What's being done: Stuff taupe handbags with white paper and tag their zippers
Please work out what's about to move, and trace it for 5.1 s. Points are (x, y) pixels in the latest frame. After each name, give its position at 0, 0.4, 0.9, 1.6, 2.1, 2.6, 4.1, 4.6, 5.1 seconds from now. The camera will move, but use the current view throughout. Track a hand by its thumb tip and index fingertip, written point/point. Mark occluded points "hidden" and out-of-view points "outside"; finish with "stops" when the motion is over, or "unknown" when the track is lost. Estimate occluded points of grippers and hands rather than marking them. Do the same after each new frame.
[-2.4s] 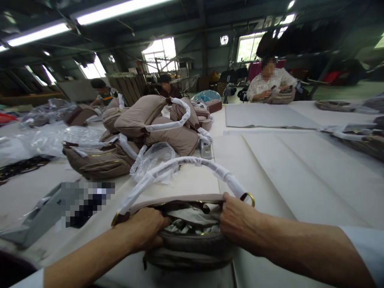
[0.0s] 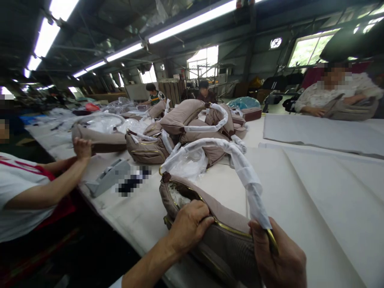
taupe handbag with white-wrapped handle: (213, 236) (204, 229) (202, 216) (215, 204) (215, 202) (192, 229) hidden (158, 212) (157, 210)
grey tape dispenser: (236, 154) (236, 154) (236, 154) (236, 154) (236, 154) hidden (235, 156) (242, 181) (244, 179)
left hand: (210, 216)/(206, 223) (176, 187)/(175, 190) (147, 168)/(146, 172) (199, 203)/(195, 184) (170, 223)/(173, 210) (152, 181)/(157, 174) unknown
right hand: (254, 227)/(253, 233) (242, 226)/(243, 232) unknown

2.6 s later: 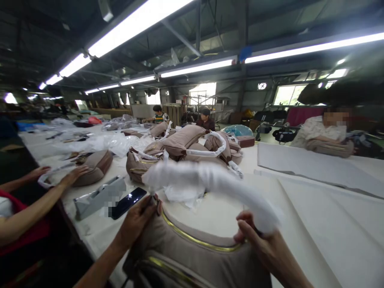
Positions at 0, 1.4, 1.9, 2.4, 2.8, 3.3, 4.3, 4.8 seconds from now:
taupe handbag with white-wrapped handle: (195, 260) hidden (154, 241) (152, 238) (151, 237) (150, 233) (151, 280) (139, 248)
grey tape dispenser: hidden (232, 181) (240, 209) (241, 204) stops
small white paper wrap: hidden hidden hidden hidden hidden hidden (205, 215) (198, 221)
right hand: (238, 221)/(239, 228) (235, 185)/(235, 185) (248, 220)/(247, 219) (240, 188)/(240, 189) (192, 179)/(192, 180) (194, 183)/(194, 185) (205, 216)/(207, 226) unknown

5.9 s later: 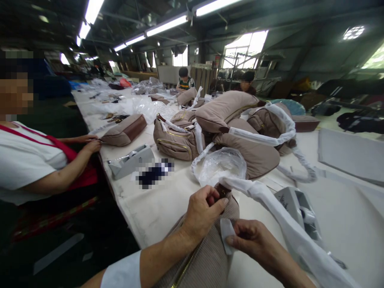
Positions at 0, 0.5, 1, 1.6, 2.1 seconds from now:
taupe handbag with white-wrapped handle: (204, 260) (214, 261) (227, 258) (234, 267) (255, 285)
small white paper wrap: (227, 236) (237, 226) (246, 214) (239, 228) hidden
left hand: (226, 200)/(218, 202) (231, 195)/(226, 202) (233, 197)/(230, 205) (243, 213)/(238, 222) (253, 233)/(254, 240)

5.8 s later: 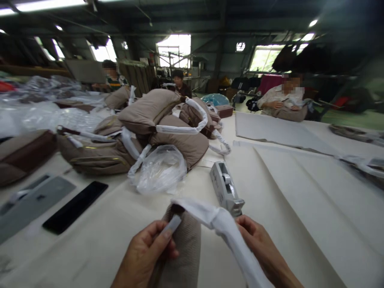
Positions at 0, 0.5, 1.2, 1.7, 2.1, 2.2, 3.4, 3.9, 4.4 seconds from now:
taupe handbag with white-wrapped handle: (181, 256) (164, 282) (144, 267) outside (124, 287) (126, 277) hidden (174, 283) (161, 263)
small white paper wrap: (172, 226) (151, 242) (158, 243) (164, 248) (151, 250) (150, 250) hidden hidden (207, 266)
left hand: (175, 228)/(171, 234) (176, 231)/(177, 240) (174, 235)/(168, 241) (184, 241)/(179, 246) (178, 240)/(177, 243) (176, 242)/(178, 243) (139, 219)/(148, 220) (176, 223)/(178, 231) (154, 223)/(148, 231)
right hand: (229, 227)/(232, 233) (174, 234)/(185, 240) (178, 235)/(180, 238) (179, 237)/(181, 242) unknown

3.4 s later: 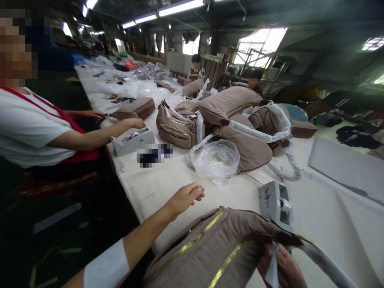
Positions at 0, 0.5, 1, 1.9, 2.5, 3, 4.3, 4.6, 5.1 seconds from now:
taupe handbag with white-wrapped handle: hidden (215, 255) (215, 233) (213, 200) (215, 213) (200, 248) (186, 238) (188, 237) (184, 237)
small white paper wrap: hidden hidden hidden hidden (237, 151) (212, 216) (201, 205) (203, 203) (197, 199)
left hand: (204, 189)/(206, 194) (228, 212)/(225, 220) (215, 199)/(208, 202) (204, 197)/(209, 194) (213, 182)/(214, 181) (212, 207)/(211, 211) (207, 202)/(202, 206) (212, 200)/(206, 203) (203, 202)/(200, 205)

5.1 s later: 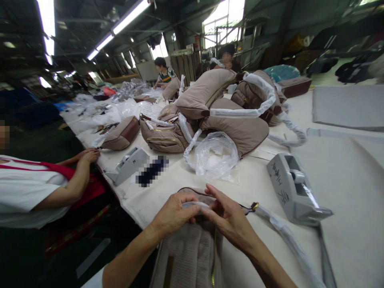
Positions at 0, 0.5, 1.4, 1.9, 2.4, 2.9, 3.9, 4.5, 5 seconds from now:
taupe handbag with white-wrapped handle: (189, 254) (190, 250) (189, 249) (190, 250) (197, 255) (198, 251) hidden (203, 232) (194, 253)
small white paper wrap: (195, 206) (191, 203) (190, 202) (190, 205) (189, 212) (191, 218) hidden (196, 218) (200, 219)
left hand: (202, 207)/(200, 211) (199, 204)/(194, 204) (192, 201)/(192, 204) (193, 206)/(193, 203) (192, 211)/(193, 210) (202, 212)/(193, 219) unknown
right hand: (206, 208)/(203, 190) (199, 207)/(200, 207) (195, 200)/(197, 204) (198, 203)/(197, 206) (204, 217)/(195, 211) (206, 217)/(200, 213) (324, 200)/(318, 203) (317, 224)/(328, 237) (211, 219)/(221, 234)

